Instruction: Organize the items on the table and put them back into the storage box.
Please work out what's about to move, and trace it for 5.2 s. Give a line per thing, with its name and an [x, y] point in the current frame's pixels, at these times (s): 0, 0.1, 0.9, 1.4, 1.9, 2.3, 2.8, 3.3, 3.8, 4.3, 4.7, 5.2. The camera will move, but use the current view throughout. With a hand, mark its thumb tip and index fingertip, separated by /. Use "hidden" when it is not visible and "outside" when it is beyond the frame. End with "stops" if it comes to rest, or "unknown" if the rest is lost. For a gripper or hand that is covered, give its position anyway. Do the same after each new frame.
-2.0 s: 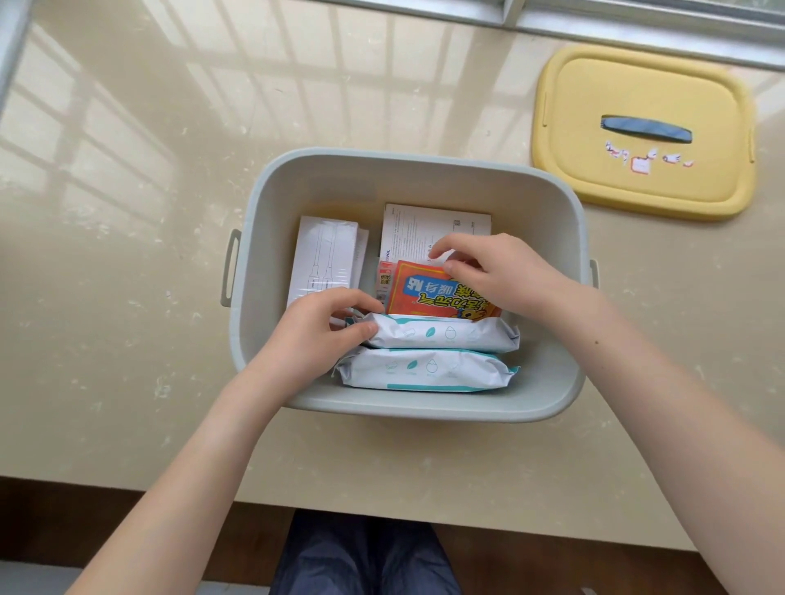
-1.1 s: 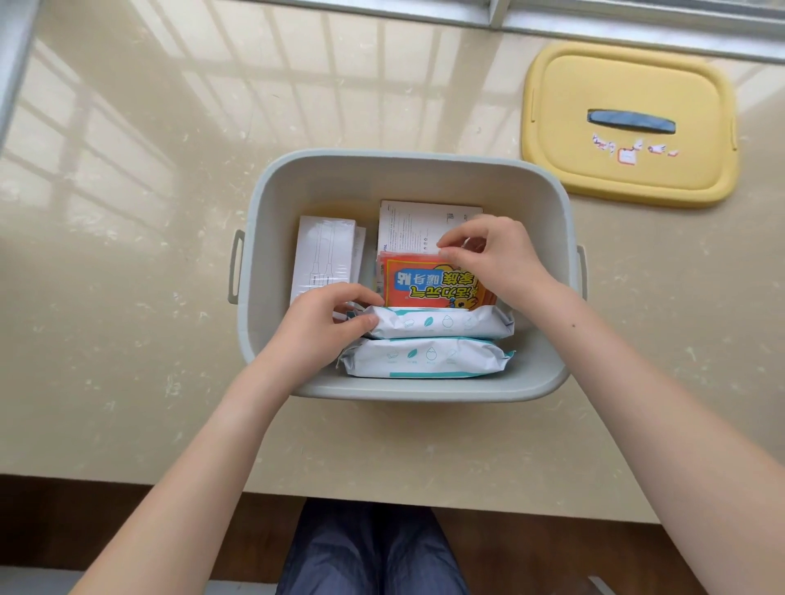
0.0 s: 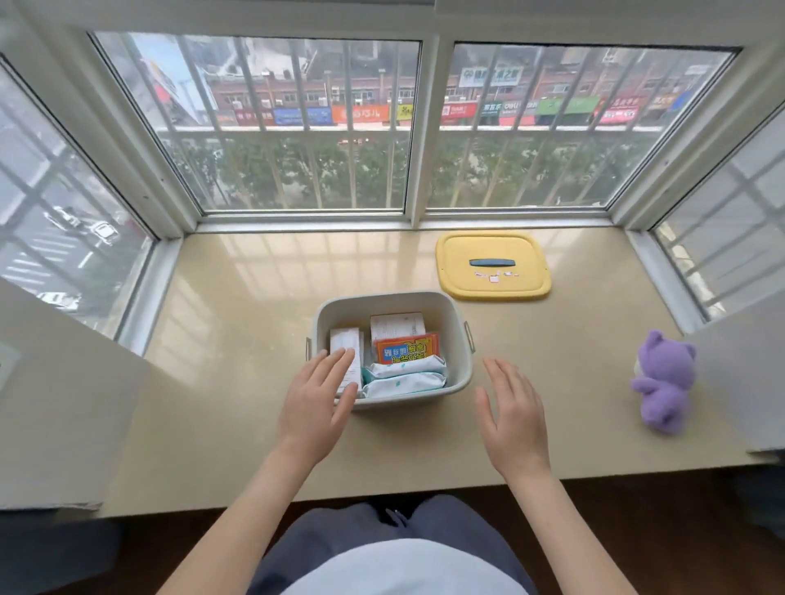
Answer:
purple plush toy: [664, 380] [664, 380] [664, 380] [664, 380] [665, 369] [683, 350] [597, 338] [464, 351] [403, 325] [378, 333] [375, 332] [370, 333]
left hand: [351, 382]/[349, 355] [360, 368]/[359, 344] [659, 366]/[637, 348] [610, 368]/[594, 353] [581, 383]/[574, 369] [612, 359]/[597, 344] [505, 395]/[487, 363] [347, 404]/[344, 379] [328, 364]/[321, 346] stops
right hand: [482, 389]/[487, 364] [501, 388]/[505, 363] [774, 409]/[770, 397] [672, 396]/[703, 372] [647, 386]/[682, 369] [685, 369]/[702, 344] [611, 362]/[609, 323] [461, 377]/[489, 336] [409, 350]/[418, 308] [403, 347]/[386, 316] [391, 342]/[381, 310] [388, 341]/[377, 310]

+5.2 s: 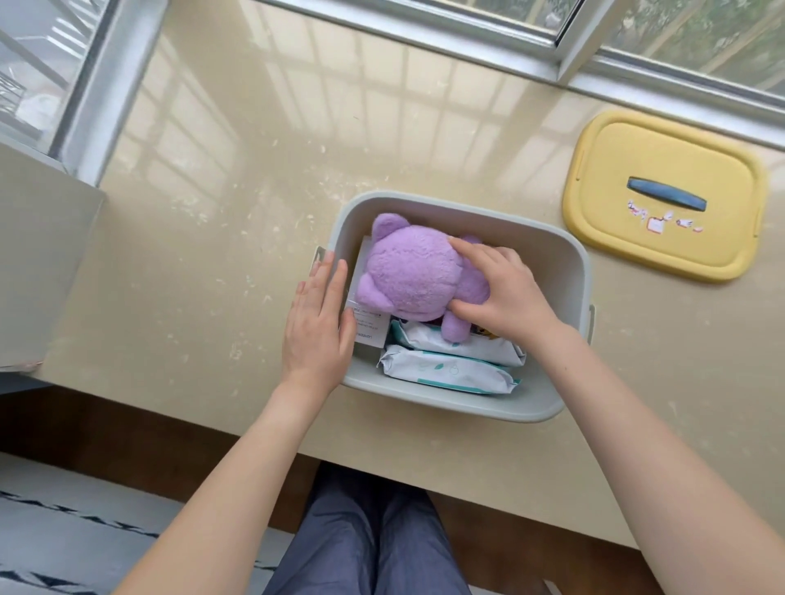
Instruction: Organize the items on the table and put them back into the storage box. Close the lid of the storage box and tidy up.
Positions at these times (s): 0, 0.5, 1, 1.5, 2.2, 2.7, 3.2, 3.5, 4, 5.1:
yellow lid with blue handle: [665, 195] [665, 195] [665, 195] [665, 195] [665, 195] [665, 195] [665, 195] [665, 195] [665, 195] outside
left hand: [344, 308]/[339, 263] [343, 306]/[342, 263] [348, 327]/[341, 269] [316, 549]/[333, 450] [385, 580]/[411, 444] [772, 586]/[757, 468] outside outside [689, 221]/[686, 175] [695, 241]/[690, 182]
right hand: [450, 302]/[450, 239] [422, 306]/[429, 251] [526, 314]/[544, 265] [531, 557]/[545, 459] outside outside outside outside outside outside

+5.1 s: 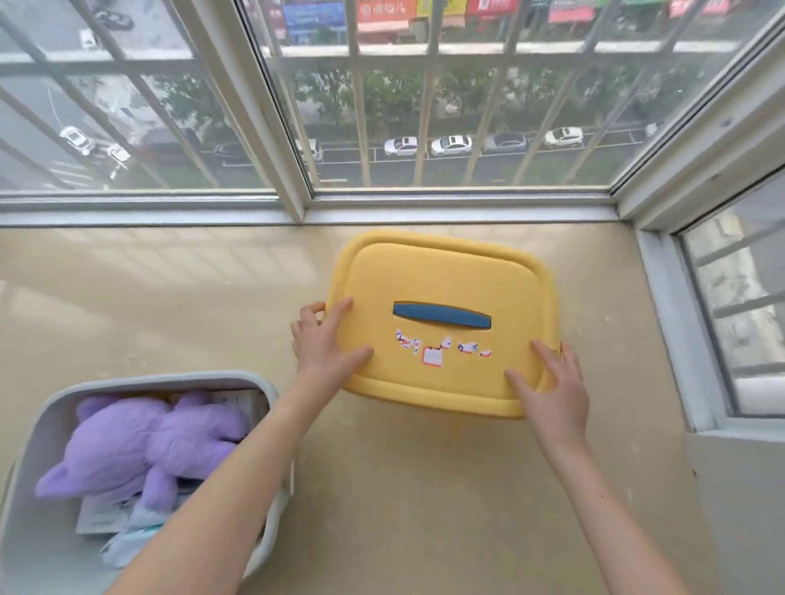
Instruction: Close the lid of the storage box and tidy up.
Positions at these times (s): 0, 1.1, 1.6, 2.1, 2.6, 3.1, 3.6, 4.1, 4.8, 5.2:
yellow lid with blue handle: [442, 321] outside outside outside [131, 474] [143, 484] [151, 476] [144, 480] [137, 483] [137, 483]
left hand: [369, 346]/[349, 299] outside outside outside [49, 540]/[17, 478] [59, 557]/[30, 493] [66, 545]/[42, 481] [61, 547]/[36, 481] [60, 545]/[31, 480] [11, 519]/outside
right hand: [509, 373]/[531, 342] outside/[440, 577] outside outside/[125, 586] [212, 520]/[251, 468] [227, 543]/[261, 486] [235, 529]/[269, 471] [228, 528]/[264, 467] [70, 542]/[76, 446] [75, 537]/[72, 453]

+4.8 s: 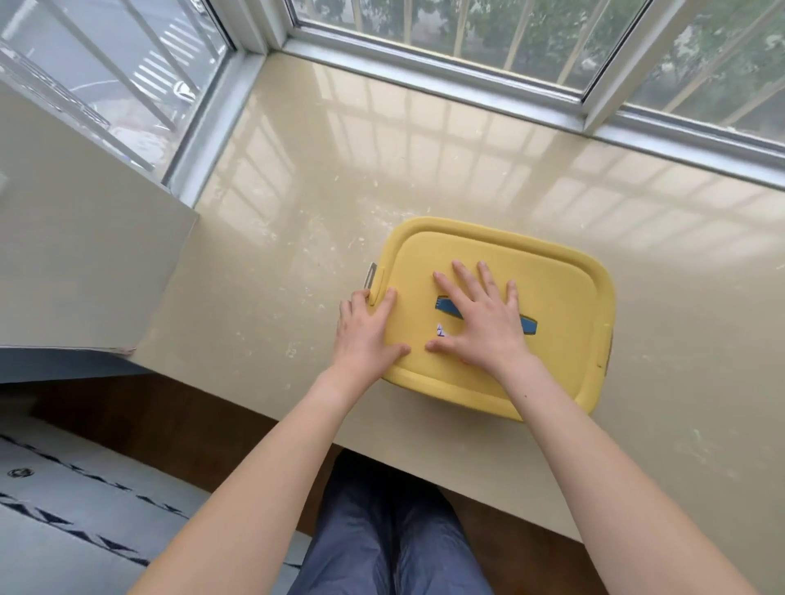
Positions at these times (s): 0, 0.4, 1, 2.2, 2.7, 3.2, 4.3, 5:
left hand: [408, 343]/[389, 284] [379, 308]/[358, 276] [367, 290]/[365, 275] [380, 292]/[377, 275] [439, 318]/[433, 282] [560, 364]/[569, 315] [561, 356]/[571, 313] [561, 353]/[571, 312]
right hand: [425, 343]/[438, 269] [426, 341]/[432, 274] [404, 313]/[414, 273] [406, 313]/[416, 272] [519, 347]/[537, 310] [612, 391]/[637, 365] [585, 355]/[609, 336] [589, 356]/[607, 342]

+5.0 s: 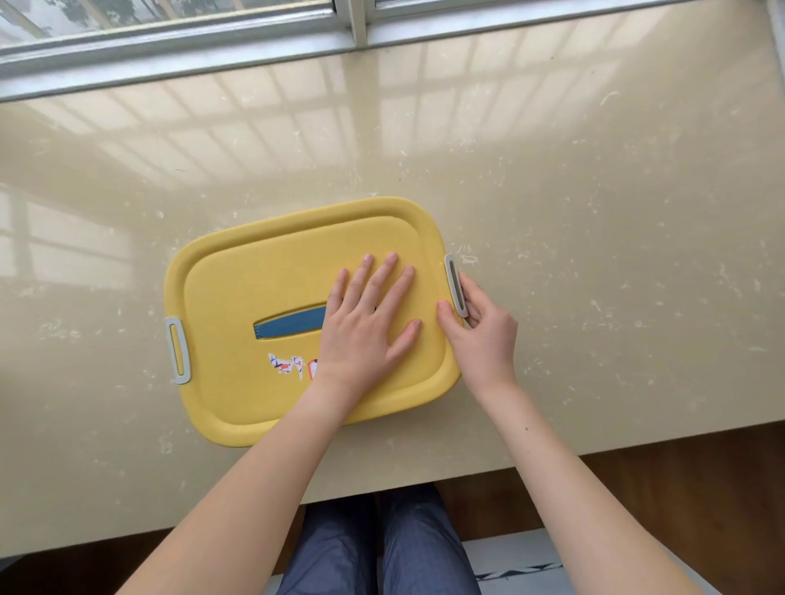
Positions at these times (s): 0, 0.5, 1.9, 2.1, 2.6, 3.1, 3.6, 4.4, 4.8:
yellow lid with blue handle: [309, 320] [309, 320] [309, 320] [309, 320] [309, 320] [309, 320] [318, 342] outside outside
grey plastic storage box: [310, 330] [310, 330] [310, 330] [310, 330] [310, 330] [310, 330] [326, 356] outside outside
left hand: [413, 314]/[403, 264] [414, 314]/[404, 265] [387, 317]/[379, 268] [321, 359]/[311, 286] [209, 525]/[195, 447] [227, 395]/[165, 351] [242, 400]/[172, 343] outside outside
right hand: [441, 303]/[458, 273] [440, 305]/[458, 278] [457, 297]/[469, 263] [476, 314]/[483, 257] [458, 436]/[460, 369] [421, 342]/[437, 282] [415, 366]/[439, 272] [213, 511]/[201, 339] outside

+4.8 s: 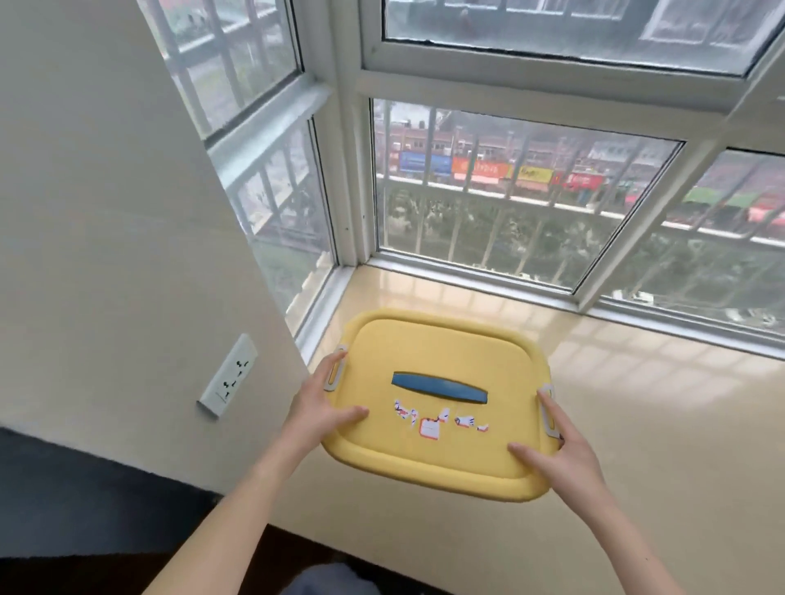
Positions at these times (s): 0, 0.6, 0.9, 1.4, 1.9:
yellow lid with blue handle: [439, 397] [409, 327] [406, 294] [400, 273] [399, 265]
grey plastic storage box: [439, 410] [408, 339] [406, 304] [399, 287] [397, 284]
left hand: [368, 408]/[348, 351] [350, 331]/[341, 293] [360, 299]/[352, 270] [359, 277]/[352, 256] [360, 265]/[349, 249]
right hand: [509, 448]/[536, 390] [460, 369]/[490, 328] [446, 324]/[471, 294] [434, 295]/[456, 271] [440, 281]/[453, 264]

